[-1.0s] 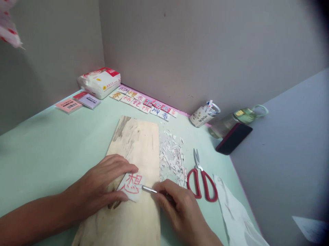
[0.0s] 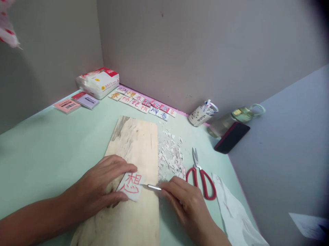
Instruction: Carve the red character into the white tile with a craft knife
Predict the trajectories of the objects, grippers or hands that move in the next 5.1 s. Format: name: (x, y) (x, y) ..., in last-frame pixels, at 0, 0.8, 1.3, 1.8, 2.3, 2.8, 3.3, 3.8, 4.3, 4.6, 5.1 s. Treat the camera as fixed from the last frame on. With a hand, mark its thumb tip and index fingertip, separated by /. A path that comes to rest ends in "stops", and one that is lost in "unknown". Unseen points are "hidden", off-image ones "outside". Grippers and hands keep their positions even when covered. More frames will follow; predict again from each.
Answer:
white tile with red character: (132, 185) (133, 185) (132, 186) (131, 185) (132, 186) (134, 191) (135, 196) (134, 189) (134, 189) (131, 188) (135, 192)
silver craft knife: (156, 189) (154, 186) (153, 188) (153, 189) (153, 190) (153, 191) (154, 192) (160, 181) (150, 185) (150, 184) (163, 194)
left hand: (129, 193)/(136, 172) (130, 194)/(136, 172) (129, 193)/(135, 171) (129, 193)/(136, 171) (128, 195)/(137, 173) (135, 187)/(136, 192) (136, 181)/(136, 190) (128, 181)/(130, 188) (128, 180)/(132, 188) (124, 169)/(123, 174) (136, 198)/(136, 208)
right hand: (164, 189)/(157, 194) (167, 182)/(164, 199) (160, 185)/(169, 201) (161, 187)/(160, 202) (162, 192)/(156, 196) (161, 193)/(157, 201) (160, 195)/(157, 201) (147, 198)/(152, 170) (139, 204)/(147, 166) (137, 204)/(147, 167) (137, 210)/(143, 209)

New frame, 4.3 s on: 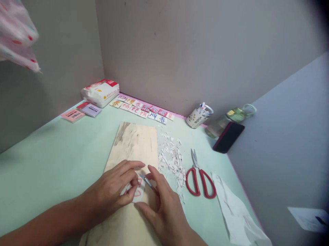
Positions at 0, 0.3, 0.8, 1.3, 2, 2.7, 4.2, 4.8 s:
silver craft knife: (151, 184) (151, 184) (163, 191) (183, 171) (157, 193) (156, 193) (148, 196) (146, 197)
left hand: (131, 181)/(134, 188) (126, 171)/(125, 175) (138, 196)/(139, 205) (130, 191)/(136, 172) (129, 196)/(139, 181) (132, 195)/(140, 179) (136, 197)/(140, 181) (135, 198)/(138, 182)
right hand: (142, 203)/(148, 167) (140, 203)/(147, 168) (139, 204)/(145, 205) (176, 172)/(175, 175) (163, 196)/(154, 196) (168, 194)/(157, 193) (162, 206)/(151, 196) (159, 213)/(148, 198)

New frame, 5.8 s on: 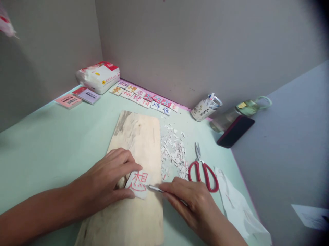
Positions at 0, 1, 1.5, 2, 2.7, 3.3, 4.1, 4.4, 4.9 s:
silver craft knife: (159, 190) (154, 185) (157, 181) (158, 180) (156, 184) (154, 188) (172, 179) (175, 178) (175, 178)
left hand: (136, 191)/(143, 173) (138, 192)/(142, 174) (136, 190)/(144, 173) (135, 189)/(143, 173) (134, 188)/(143, 173) (135, 189)/(143, 172) (138, 184)/(146, 179) (136, 181)/(144, 188) (138, 176)/(138, 187)
right hand: (166, 193)/(157, 191) (167, 188)/(163, 198) (160, 179)/(154, 187) (163, 177)/(158, 186) (160, 180)/(157, 191) (168, 193)/(158, 187) (176, 182)/(171, 180) (177, 179)/(173, 180) (176, 178)/(172, 182)

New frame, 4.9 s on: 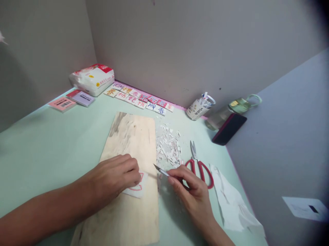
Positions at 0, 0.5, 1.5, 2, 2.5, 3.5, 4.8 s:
white tile with red character: (136, 187) (136, 185) (135, 182) (136, 183) (135, 183) (133, 181) (132, 182)
silver craft knife: (169, 176) (167, 176) (158, 205) (185, 175) (147, 206) (157, 191) (158, 198)
left hand: (133, 176)/(133, 187) (127, 175)/(129, 188) (128, 161)/(128, 162) (140, 180)/(148, 169) (137, 189)/(143, 172) (135, 186)/(138, 173) (137, 186)/(134, 177)
right hand: (170, 176)/(166, 180) (169, 177)/(164, 180) (162, 197)/(151, 195) (178, 174)/(171, 177) (155, 201)/(144, 190) (164, 198)/(154, 189) (164, 203)/(152, 192)

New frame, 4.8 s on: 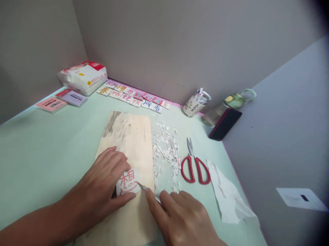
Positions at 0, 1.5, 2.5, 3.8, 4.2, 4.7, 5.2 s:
silver craft knife: (154, 197) (148, 189) (154, 191) (152, 193) (149, 189) stops
left hand: (133, 187)/(130, 177) (131, 185)/(136, 174) stops
right hand: (160, 203)/(148, 191) (161, 203)/(151, 192) (158, 193)/(149, 191) (161, 198)/(152, 197) (164, 190)/(160, 205) (159, 205)/(149, 194) (164, 206)/(151, 194)

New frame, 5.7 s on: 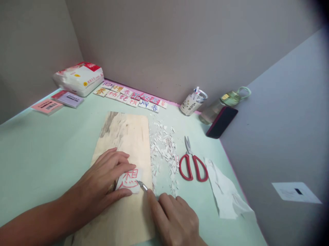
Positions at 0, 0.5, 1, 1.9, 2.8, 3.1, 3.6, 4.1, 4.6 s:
white tile with red character: (130, 180) (129, 180) (126, 181) (116, 190) (112, 186) (124, 180) (124, 179) (126, 193) (126, 191)
silver craft knife: (145, 188) (154, 185) (164, 172) (142, 201) (147, 196) (154, 195) (155, 196) (151, 198) (157, 193)
left hand: (130, 185)/(136, 171) (129, 185)/(135, 171) (126, 186)/(133, 171) (113, 200)/(111, 200) (96, 172)/(92, 178) (105, 168)/(105, 174) (117, 190)/(131, 170) (120, 200)/(133, 182) (120, 196)/(133, 182)
right hand: (164, 203)/(149, 191) (153, 192)/(150, 190) (151, 181)/(154, 172) (110, 215)/(125, 213) (119, 205)/(131, 193) (130, 201)/(139, 190) (129, 204)/(139, 192) (134, 202)/(136, 203) (138, 198)/(143, 192)

